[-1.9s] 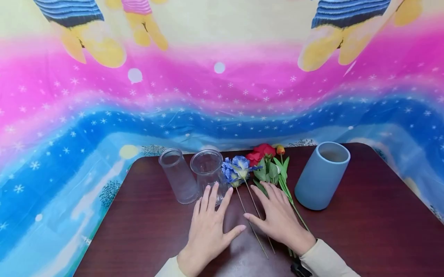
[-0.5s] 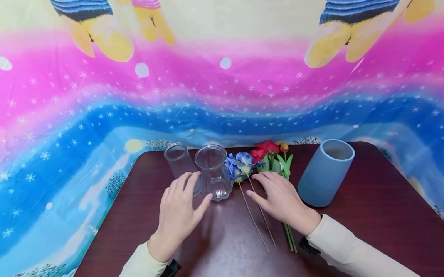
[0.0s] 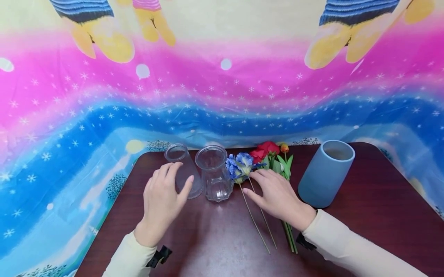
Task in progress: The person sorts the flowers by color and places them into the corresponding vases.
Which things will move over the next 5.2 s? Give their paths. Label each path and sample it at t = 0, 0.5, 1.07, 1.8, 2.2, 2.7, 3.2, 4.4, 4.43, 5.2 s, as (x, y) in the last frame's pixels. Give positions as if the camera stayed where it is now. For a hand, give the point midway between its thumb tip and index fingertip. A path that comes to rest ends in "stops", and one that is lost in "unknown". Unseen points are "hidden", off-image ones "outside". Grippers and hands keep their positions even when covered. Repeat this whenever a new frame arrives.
blue iris flower: (239, 183) (239, 183) (239, 183) (239, 183) (239, 183) (239, 183) (240, 183) (241, 174) (241, 173) (241, 163)
left hand: (188, 171) (174, 159) (166, 151) stops
right hand: (248, 184) (246, 182) (245, 182) (244, 186) (244, 188) (247, 199) (249, 206) (251, 195) (251, 195) (250, 189)

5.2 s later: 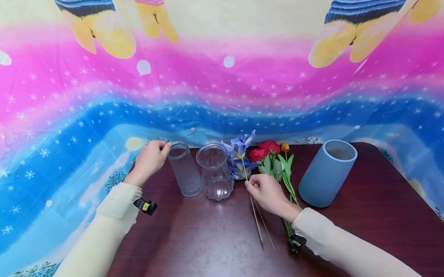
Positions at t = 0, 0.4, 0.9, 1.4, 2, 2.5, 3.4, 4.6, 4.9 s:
blue iris flower: (243, 162) (248, 154) (253, 146) (275, 136) (292, 133) (299, 128) (292, 114) (261, 96) (252, 92)
right hand: (251, 188) (252, 182) (252, 175) (261, 164) (266, 159) (269, 154) (257, 140) (232, 127) (226, 124)

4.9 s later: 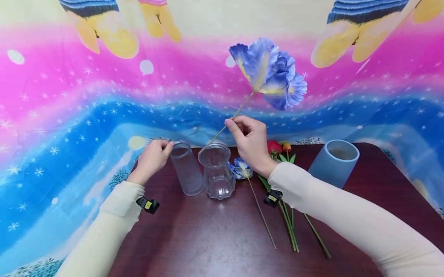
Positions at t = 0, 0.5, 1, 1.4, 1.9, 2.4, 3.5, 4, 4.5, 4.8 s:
blue iris flower: (254, 92) (245, 85) (225, 89) (211, 95) (193, 107) (185, 119) (182, 129) (180, 139) stops
right hand: (228, 124) (220, 116) (206, 118) (197, 123) (187, 134) (184, 145) (184, 152) (184, 153) (184, 148) (189, 145)

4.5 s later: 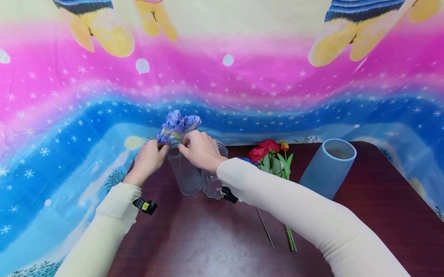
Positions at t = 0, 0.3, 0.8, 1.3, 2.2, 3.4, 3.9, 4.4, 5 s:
right hand: (181, 148) (185, 145) (192, 142) (205, 135) (231, 143) (247, 166) (252, 182) (256, 192) (255, 199)

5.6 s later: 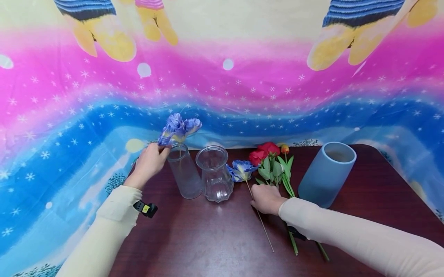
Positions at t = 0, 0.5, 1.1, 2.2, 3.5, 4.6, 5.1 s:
blue iris flower: (246, 181) (247, 180) (248, 178) (246, 162) (255, 140) (269, 120) (270, 113)
right hand: (256, 204) (261, 201) (263, 198) (258, 187) (257, 171) (260, 151) (256, 142)

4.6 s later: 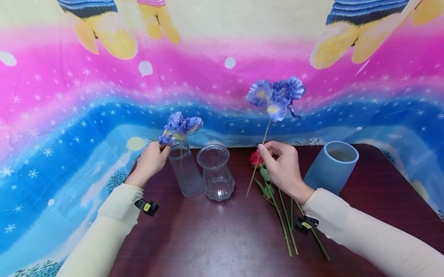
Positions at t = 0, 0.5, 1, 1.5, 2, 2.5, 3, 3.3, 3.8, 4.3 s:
blue iris flower: (271, 119) (272, 112) (272, 106) (259, 104) (253, 103) (248, 99) (240, 97) (233, 96) (219, 99) (203, 107)
right hand: (261, 151) (258, 141) (254, 136) (242, 136) (235, 134) (228, 129) (218, 125) (214, 123) (203, 124) (191, 132)

